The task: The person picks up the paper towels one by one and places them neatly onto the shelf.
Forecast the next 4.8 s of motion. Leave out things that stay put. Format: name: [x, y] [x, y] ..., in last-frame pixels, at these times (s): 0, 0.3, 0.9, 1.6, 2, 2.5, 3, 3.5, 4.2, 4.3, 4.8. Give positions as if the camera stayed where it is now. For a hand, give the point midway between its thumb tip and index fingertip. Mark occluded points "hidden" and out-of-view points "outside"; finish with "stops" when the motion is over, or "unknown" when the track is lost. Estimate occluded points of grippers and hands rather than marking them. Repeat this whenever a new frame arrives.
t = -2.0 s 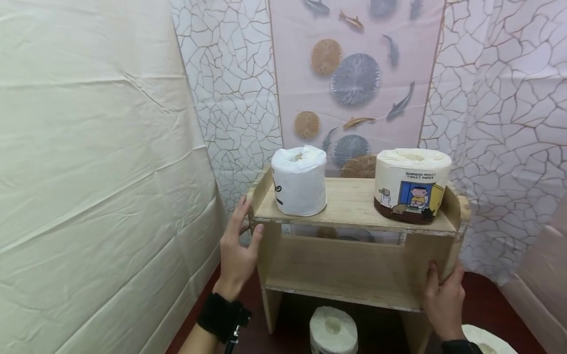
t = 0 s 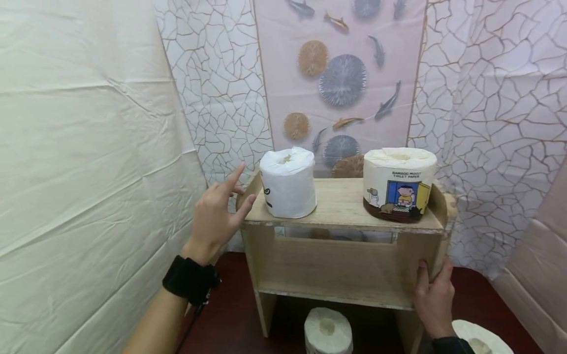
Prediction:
left hand: [255, 181] [258, 176] [261, 172] [269, 177] [272, 179] [276, 179] [279, 179] [284, 175] [299, 173] stops

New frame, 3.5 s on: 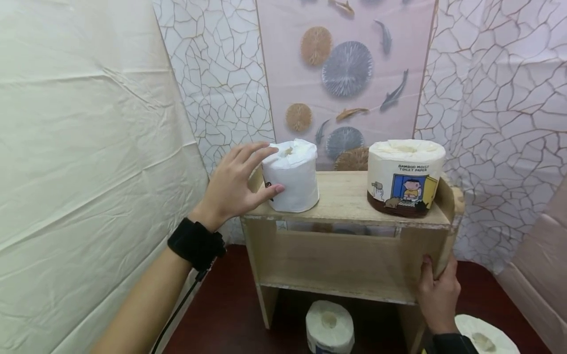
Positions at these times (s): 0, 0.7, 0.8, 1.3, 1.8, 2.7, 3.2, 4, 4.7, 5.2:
left hand: [285, 169] [301, 167] [302, 167] [303, 163] [307, 166] [306, 165] [308, 165] [305, 168] [297, 155] [292, 157]

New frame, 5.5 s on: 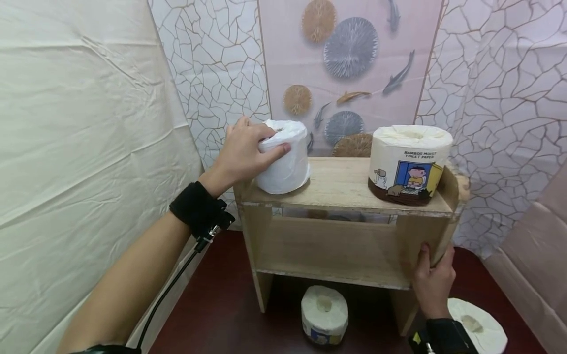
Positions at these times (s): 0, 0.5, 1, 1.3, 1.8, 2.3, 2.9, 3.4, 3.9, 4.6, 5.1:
left hand: [290, 145] [289, 149] [290, 149] [288, 147] [288, 136] [288, 144] [305, 155] [309, 153] [310, 158] [309, 155] [303, 154]

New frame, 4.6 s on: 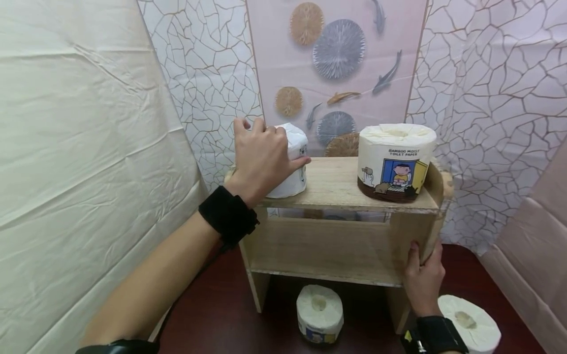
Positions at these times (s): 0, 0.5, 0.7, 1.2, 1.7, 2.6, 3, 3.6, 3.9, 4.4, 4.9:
left hand: [297, 155] [292, 154] [291, 153] [291, 148] [288, 149] [283, 152] [284, 151] [291, 147] [299, 142] [301, 147] [303, 147]

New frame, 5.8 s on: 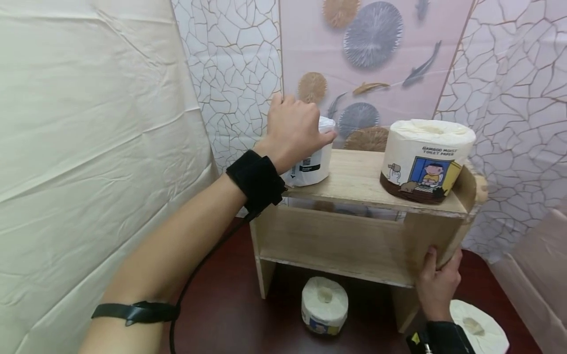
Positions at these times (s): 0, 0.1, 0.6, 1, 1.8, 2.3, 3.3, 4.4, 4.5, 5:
left hand: [326, 135] [324, 135] [319, 133] [316, 134] [317, 134] [313, 139] [324, 137] [335, 139] stops

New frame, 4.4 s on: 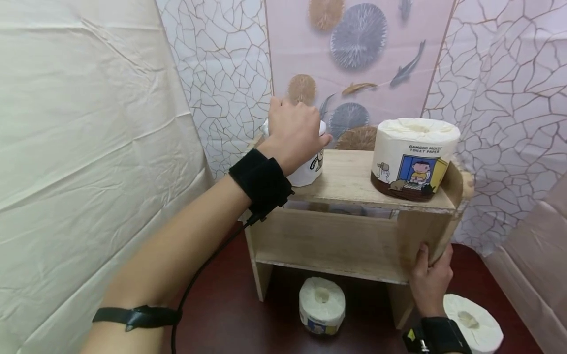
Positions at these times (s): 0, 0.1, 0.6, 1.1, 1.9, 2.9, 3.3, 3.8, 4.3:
left hand: [324, 140] [324, 141] [322, 140] [319, 140] [314, 140] [316, 140] [313, 143] stops

